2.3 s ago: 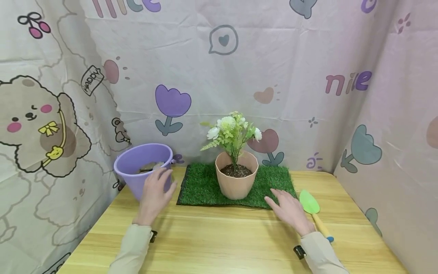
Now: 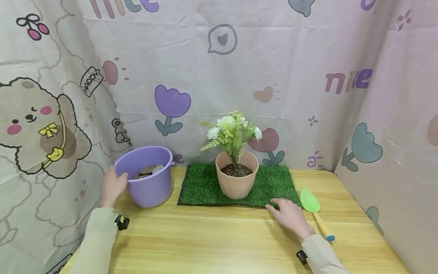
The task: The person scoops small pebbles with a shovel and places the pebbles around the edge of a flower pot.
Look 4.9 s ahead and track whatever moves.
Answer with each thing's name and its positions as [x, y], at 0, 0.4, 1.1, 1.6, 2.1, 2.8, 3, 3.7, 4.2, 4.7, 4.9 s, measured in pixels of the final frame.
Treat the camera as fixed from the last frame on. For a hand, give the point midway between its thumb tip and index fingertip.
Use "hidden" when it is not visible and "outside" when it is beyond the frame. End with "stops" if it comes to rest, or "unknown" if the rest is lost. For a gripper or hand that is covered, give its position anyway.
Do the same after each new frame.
purple plastic bucket: [146, 177] [145, 183] [144, 192] [144, 194] [143, 195] [146, 201] [150, 204] [170, 207] [187, 210] [206, 212] [210, 213]
light gray pebble: [157, 168] [158, 175] [158, 183] [158, 186] [158, 186] [160, 192] [163, 193] [181, 196] [196, 199] [213, 201] [217, 202]
brown oval pebble: hidden [147, 177] [146, 184] [146, 186] [146, 186] [147, 192] [150, 194] [167, 197] [181, 200] [198, 201] [202, 202]
left hand: [109, 170] [109, 177] [104, 187] [98, 181] [111, 178] [111, 188] [115, 188] [138, 185] [159, 184] [178, 185] [182, 186]
right hand: [265, 203] [266, 205] [285, 209] [305, 215] [312, 218] [311, 219] [311, 219] [307, 216] [308, 215] [310, 219] [312, 223]

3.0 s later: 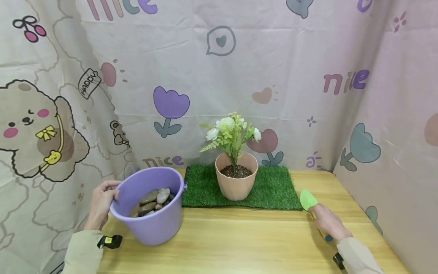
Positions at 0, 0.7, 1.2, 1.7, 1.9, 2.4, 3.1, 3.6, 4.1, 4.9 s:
purple plastic bucket: [150, 206] [170, 209] [187, 212] [206, 214] [210, 215] [223, 216] [234, 217] stops
green shovel with yellow handle: [313, 215] [315, 214] [315, 215] [315, 215] [315, 215] [316, 215] [311, 201] [294, 193] [289, 191] [273, 184]
light gray pebble: [163, 196] [180, 199] [196, 201] [213, 203] [217, 204] [227, 206] [237, 208] stops
brown oval pebble: [149, 196] [167, 199] [181, 202] [198, 203] [202, 204] [213, 205] [222, 206] stops
left hand: [114, 191] [138, 187] [159, 187] [178, 188] [182, 188] [194, 188] [204, 189] stops
right hand: [311, 219] [307, 216] [308, 216] [310, 219] [312, 224] [314, 223] [307, 206] [292, 197] [286, 195] [273, 190]

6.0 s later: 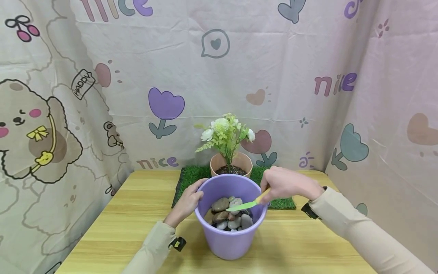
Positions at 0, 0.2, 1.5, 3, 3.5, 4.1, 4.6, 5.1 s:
green shovel with yellow handle: [256, 202] [256, 209] [253, 198] [244, 193] [244, 192] [245, 191] [249, 186] [254, 179]
light gray pebble: [235, 205] [235, 205] [231, 197] [217, 189] [218, 187] [218, 186] [223, 179] [228, 172]
right hand: [260, 206] [263, 209] [252, 204] [243, 198] [243, 197] [244, 196] [250, 191] [255, 184]

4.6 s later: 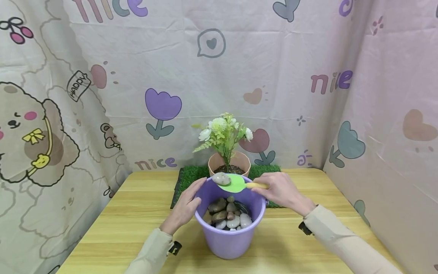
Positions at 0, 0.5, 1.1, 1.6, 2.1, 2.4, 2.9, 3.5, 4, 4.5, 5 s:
green shovel with yellow handle: [247, 185] [252, 178] [251, 169] [247, 167] [244, 167] [240, 170] [239, 170] [237, 170] [239, 170] [245, 168] [246, 168]
light gray pebble: [221, 179] [226, 171] [227, 163] [226, 162] [223, 164] [220, 168] [220, 170] [219, 172] hidden hidden hidden
right hand: [248, 190] [253, 183] [251, 173] [246, 171] [241, 172] [238, 174] [237, 175] [235, 173] [238, 173] [244, 172] [244, 172]

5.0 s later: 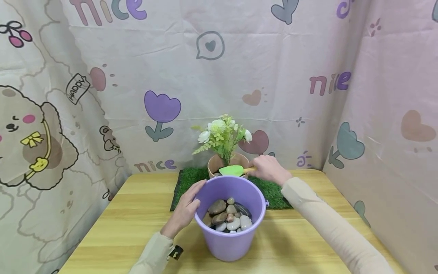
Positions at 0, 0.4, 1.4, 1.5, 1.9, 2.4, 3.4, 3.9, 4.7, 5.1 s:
green shovel with yellow handle: [246, 170] [245, 169] [243, 173] [244, 175] [247, 181] [245, 187] [248, 201] [247, 203] [241, 201] [240, 201]
right hand: [243, 174] [243, 174] [243, 178] [244, 180] [247, 186] [246, 192] [248, 205] [247, 209] [242, 206] [239, 206]

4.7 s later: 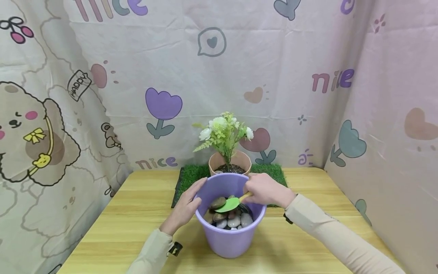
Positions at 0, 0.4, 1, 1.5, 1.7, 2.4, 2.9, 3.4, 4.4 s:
green shovel with yellow handle: [242, 199] [240, 198] [239, 195] [239, 191] [239, 191] [239, 190] [239, 190] [240, 190] [244, 187]
brown oval pebble: [218, 202] [217, 202] [215, 194] [214, 189] [214, 188] [215, 189] [216, 189] [216, 189] [220, 184]
right hand: [242, 204] [240, 203] [239, 200] [238, 197] [238, 197] [237, 195] [238, 194] [238, 195] [243, 191]

